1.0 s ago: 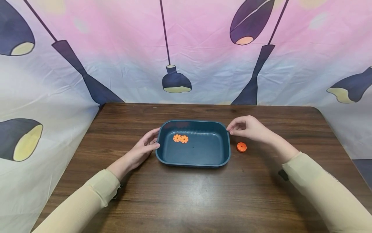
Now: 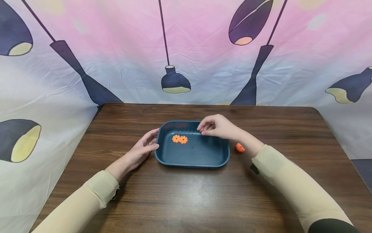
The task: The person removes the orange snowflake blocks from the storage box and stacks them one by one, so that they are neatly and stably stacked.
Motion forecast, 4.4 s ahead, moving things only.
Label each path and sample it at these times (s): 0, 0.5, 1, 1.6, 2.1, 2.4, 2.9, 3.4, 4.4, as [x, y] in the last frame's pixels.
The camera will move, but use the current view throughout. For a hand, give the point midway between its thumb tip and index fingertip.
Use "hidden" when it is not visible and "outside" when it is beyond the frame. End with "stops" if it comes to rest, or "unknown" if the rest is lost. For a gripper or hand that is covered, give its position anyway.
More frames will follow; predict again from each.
orange snowflake block: [184, 140] [184, 140] [184, 140] [184, 139] [184, 141] [184, 142] [185, 144] [190, 144] [212, 131]
right hand: [196, 132] [186, 135] [179, 140] [177, 140] [177, 141] [177, 143] [177, 145] [182, 146] [206, 130]

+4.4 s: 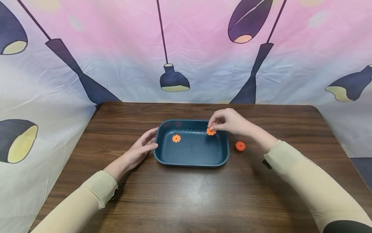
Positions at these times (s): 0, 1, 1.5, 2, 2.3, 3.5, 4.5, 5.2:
orange snowflake block: [211, 131] [239, 140] [241, 144] stops
right hand: [206, 129] [235, 137] [237, 140] [237, 141] [237, 141] [224, 128] [190, 132] [176, 137]

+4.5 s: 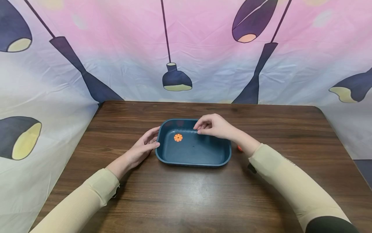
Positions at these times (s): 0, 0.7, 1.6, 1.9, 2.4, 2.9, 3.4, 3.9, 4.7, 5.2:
orange snowflake block: [178, 137] [178, 137] [178, 137] [178, 138] [178, 138] [180, 141] [184, 143] [189, 140] [208, 133] [226, 132]
right hand: [192, 131] [177, 136] [172, 138] [171, 138] [171, 139] [172, 142] [175, 145] [183, 139] [203, 130] [223, 129]

